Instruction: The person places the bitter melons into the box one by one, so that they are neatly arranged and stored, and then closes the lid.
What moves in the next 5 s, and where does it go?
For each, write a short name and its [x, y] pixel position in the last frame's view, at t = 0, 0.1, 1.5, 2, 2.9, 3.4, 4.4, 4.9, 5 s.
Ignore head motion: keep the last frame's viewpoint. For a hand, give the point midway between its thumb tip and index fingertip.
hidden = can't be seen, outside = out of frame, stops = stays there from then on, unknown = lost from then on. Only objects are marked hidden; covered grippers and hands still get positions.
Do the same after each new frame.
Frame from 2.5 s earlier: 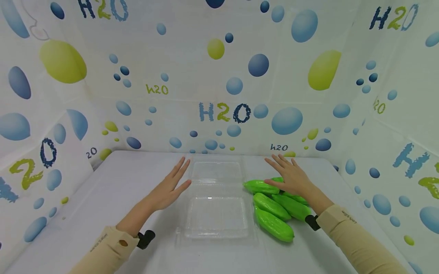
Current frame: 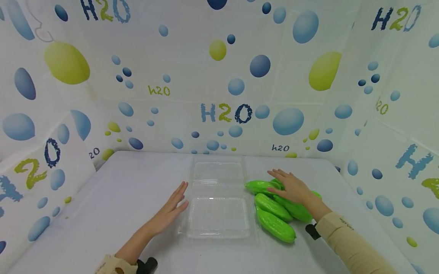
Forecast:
left hand: [183, 192] [184, 193] [184, 197] [184, 199] stops

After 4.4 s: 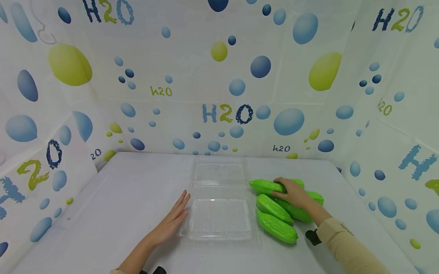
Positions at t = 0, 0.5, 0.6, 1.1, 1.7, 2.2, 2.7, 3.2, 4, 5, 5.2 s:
green bitter melon: [268, 187] [270, 186] [270, 186] [272, 183] [271, 181] [268, 179] [264, 177] [261, 178] [253, 179] [243, 181] [241, 182]
right hand: [266, 188] [269, 186] [270, 186] [272, 183] [270, 181] [267, 179] [264, 179] [260, 179] [253, 180] [243, 184] [241, 184]

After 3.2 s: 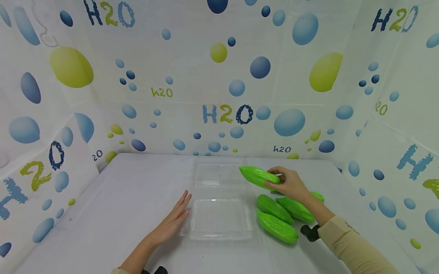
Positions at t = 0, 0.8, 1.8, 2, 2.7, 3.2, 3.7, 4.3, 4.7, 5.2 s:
green bitter melon: [260, 177] [253, 178] [243, 181] [241, 182] [234, 184] [228, 187] [224, 190] [219, 196] [217, 199] [215, 203]
right hand: [260, 179] [252, 180] [243, 183] [241, 184] [234, 186] [228, 190] [223, 193] [217, 199] [215, 201] [213, 205]

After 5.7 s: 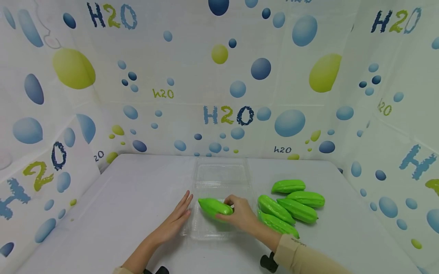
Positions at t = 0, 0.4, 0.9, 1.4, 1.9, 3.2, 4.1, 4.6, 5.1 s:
green bitter melon: [215, 209] [214, 212] [210, 214] [207, 214] [205, 214] stops
right hand: [214, 211] [212, 213] [208, 217] [205, 218] [201, 216] [201, 211] [212, 199] [219, 194] [226, 190]

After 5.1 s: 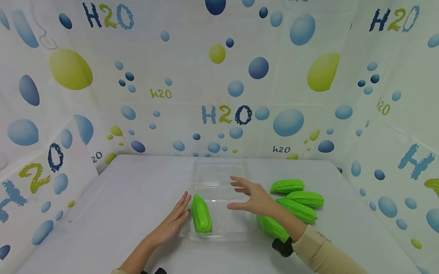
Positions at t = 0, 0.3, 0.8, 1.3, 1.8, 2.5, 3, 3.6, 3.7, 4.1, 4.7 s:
right hand: [224, 191] [230, 189] [241, 185] [252, 182] [260, 181] [269, 179] [276, 177] [282, 176] unknown

